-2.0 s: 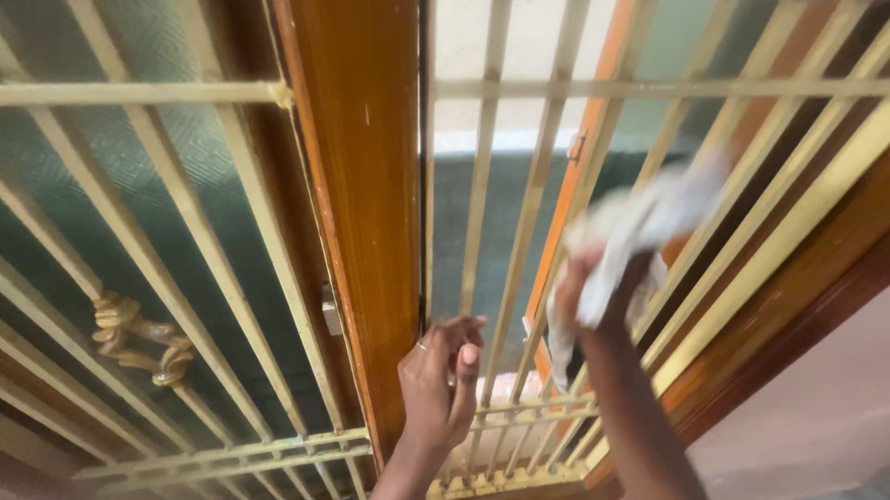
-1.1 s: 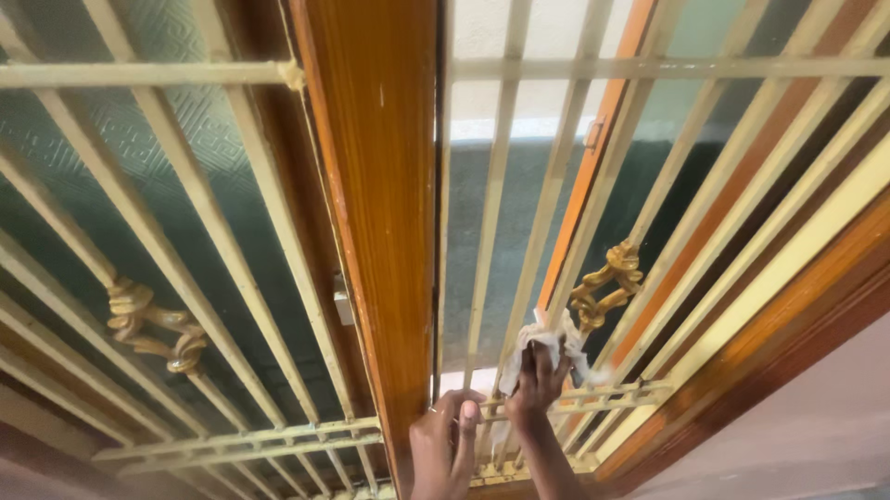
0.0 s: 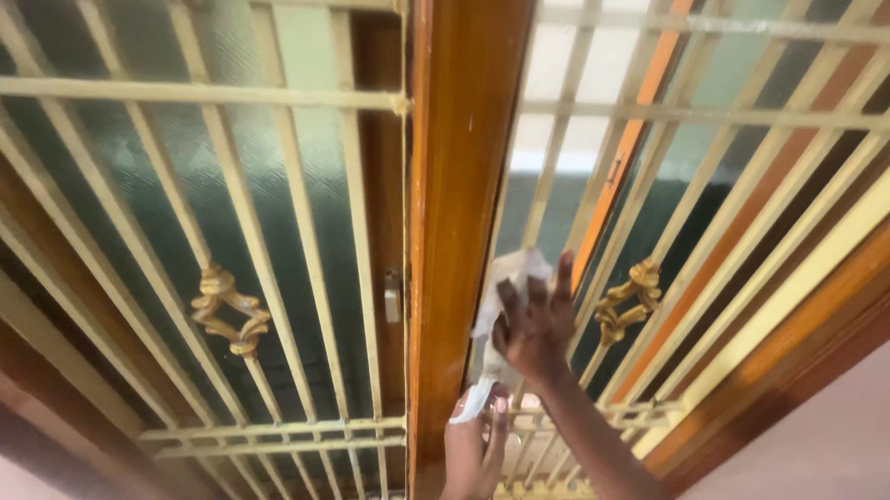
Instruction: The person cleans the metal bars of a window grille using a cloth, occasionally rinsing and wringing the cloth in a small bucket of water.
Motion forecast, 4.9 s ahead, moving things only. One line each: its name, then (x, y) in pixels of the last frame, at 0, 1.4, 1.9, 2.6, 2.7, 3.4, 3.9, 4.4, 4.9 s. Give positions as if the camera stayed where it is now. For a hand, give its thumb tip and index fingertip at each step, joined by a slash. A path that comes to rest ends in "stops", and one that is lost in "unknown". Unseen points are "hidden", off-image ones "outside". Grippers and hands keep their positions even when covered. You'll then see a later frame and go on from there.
white cloth: (508, 292) outside outside outside outside outside outside outside outside
left hand: (500, 396)/(503, 390) outside outside outside outside outside outside outside outside
right hand: (494, 304)/(505, 265) outside outside outside outside outside outside outside outside

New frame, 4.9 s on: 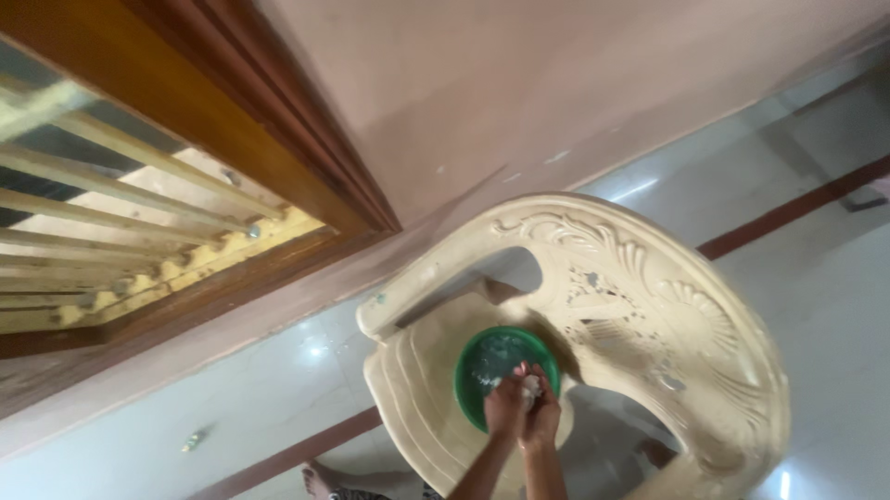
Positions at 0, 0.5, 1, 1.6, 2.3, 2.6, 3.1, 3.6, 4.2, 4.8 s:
white cloth: (530, 389) (498, 401) (498, 404) (504, 394) (516, 402) (525, 402) (507, 425) (490, 442) (467, 466) outside
left hand: (521, 367)/(526, 378) (533, 364)/(529, 361) (558, 376)/(553, 376) (544, 362)/(543, 389) (503, 365)/(507, 359) (513, 363)/(523, 361) (520, 352)/(534, 387) (513, 354)/(519, 377) (434, 451)/(433, 429) outside
right hand: (546, 377)/(535, 365) (540, 376)/(512, 365) (552, 375)/(516, 369) (546, 368)/(523, 376) (532, 383)/(525, 373) (538, 375)/(516, 370) (530, 378)/(516, 373) (528, 380)/(527, 386) (490, 445)/(508, 418) outside

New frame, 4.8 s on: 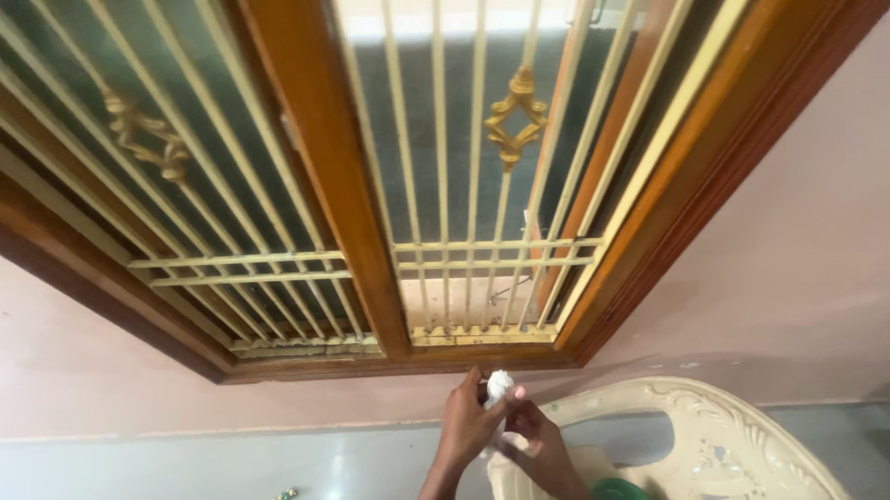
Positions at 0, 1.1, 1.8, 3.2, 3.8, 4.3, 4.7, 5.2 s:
white cloth: (498, 397) (511, 281) outside (406, 228) (408, 264) (467, 245) (462, 248) (457, 256)
left hand: (520, 391)/(495, 380) (404, 246)/(390, 228) (246, 108)/(231, 112) (276, 263)/(272, 253) (318, 270)/(316, 261) (309, 297)/(309, 288) (343, 263)/(340, 258) (363, 264)/(365, 256)
right hand: (501, 449)/(507, 407) (526, 269)/(559, 224) (324, 2)/outside (378, 252)/(375, 225) (396, 271)/(389, 255) (459, 244)/(463, 228) (474, 246)/(478, 235) (455, 259)/(474, 243)

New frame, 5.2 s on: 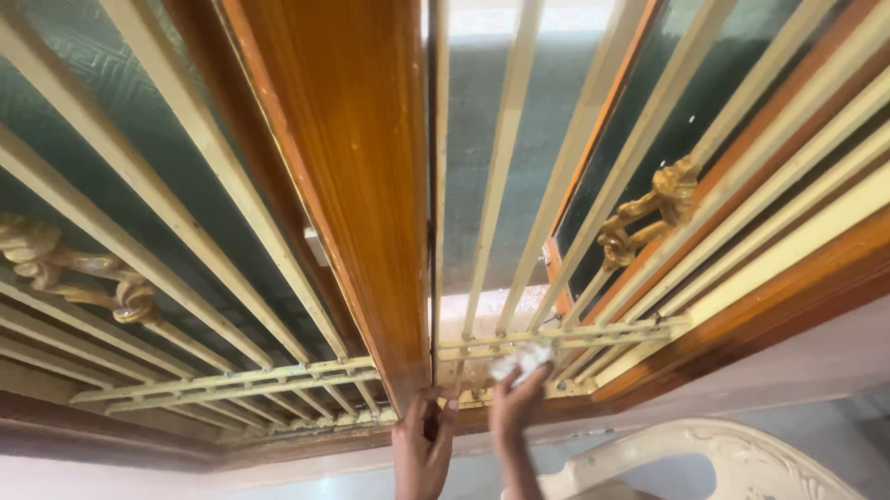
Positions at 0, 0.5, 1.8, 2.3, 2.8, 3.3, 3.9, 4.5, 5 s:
white cloth: (520, 364) (492, 373) (522, 373) (579, 357) (561, 379) (573, 396) (618, 418) (682, 394) (656, 366)
left hand: (448, 404)/(447, 394) (437, 387)/(434, 384) (447, 392)/(449, 383) (495, 398)/(495, 392) (539, 413)/(537, 408) (520, 423)/(519, 412) (571, 419)/(570, 390) (608, 414)/(611, 383) (504, 276)/(483, 258)
right hand: (518, 366)/(537, 350) (478, 382)/(489, 372) (547, 366)/(571, 343) (566, 365)/(582, 351) (558, 355)/(565, 346) (578, 395)/(588, 377) (665, 424)/(658, 399) (696, 393)/(733, 384) (631, 390)/(639, 362)

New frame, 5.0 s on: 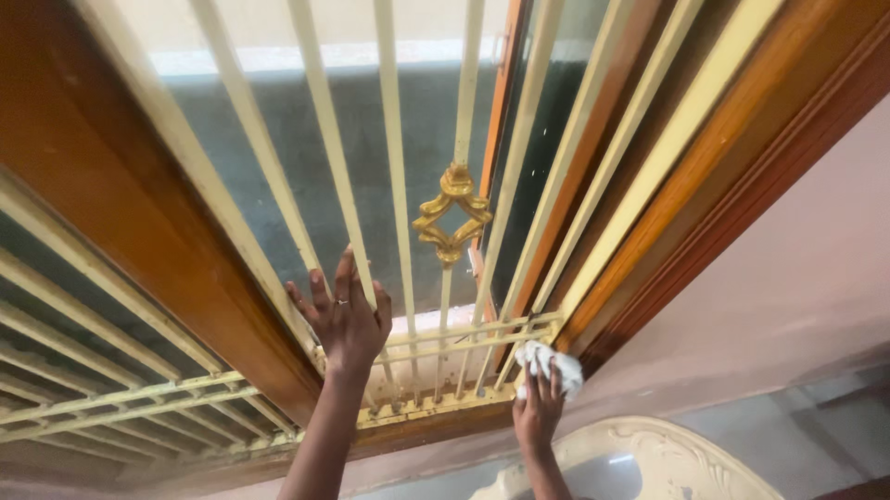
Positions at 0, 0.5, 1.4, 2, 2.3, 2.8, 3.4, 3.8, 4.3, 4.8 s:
white cloth: (549, 367) (529, 350) (537, 351) (534, 364) (528, 365) (565, 364) (519, 377) (525, 329) (521, 343) (515, 360)
left hand: (373, 284)/(352, 268) (373, 288)/(365, 270) (371, 292)/(366, 277) (372, 295)/(366, 282) (370, 294)/(362, 278) (375, 293)/(363, 279) (374, 294)/(358, 284) stops
right hand: (530, 392)/(532, 363) (529, 367)/(541, 331) (533, 364)/(556, 337) (540, 380)/(557, 340) (535, 389)/(549, 348) (566, 362)/(589, 337) (526, 387)/(535, 349) (525, 346)/(523, 326) (522, 346)/(523, 329) (516, 372)/(525, 337)

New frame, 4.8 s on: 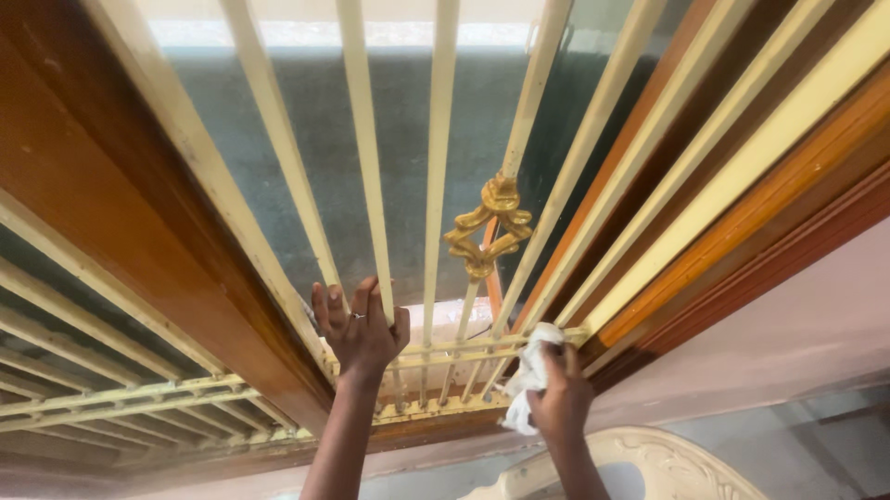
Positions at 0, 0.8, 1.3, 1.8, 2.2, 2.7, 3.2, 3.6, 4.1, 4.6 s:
white cloth: (533, 371) (534, 377) (559, 358) (577, 366) (609, 350) (567, 374) (552, 336) (475, 368) (458, 378) (473, 478)
left hand: (393, 301)/(376, 289) (390, 302)/(383, 283) (385, 299)/(381, 285) (387, 306)/(383, 292) (398, 300)/(382, 290) (398, 304)/(383, 288) (399, 311)/(388, 285) (390, 321)/(381, 278) (365, 406)/(345, 358) (440, 417)/(474, 441)
right hand: (532, 383)/(544, 348) (544, 379)/(555, 346) (549, 383)/(579, 344) (592, 371)/(604, 341) (608, 372)/(622, 327) (592, 373)/(596, 332) (541, 338)/(568, 323) (486, 389)/(501, 339) (467, 382)/(500, 351) (480, 450)/(490, 427)

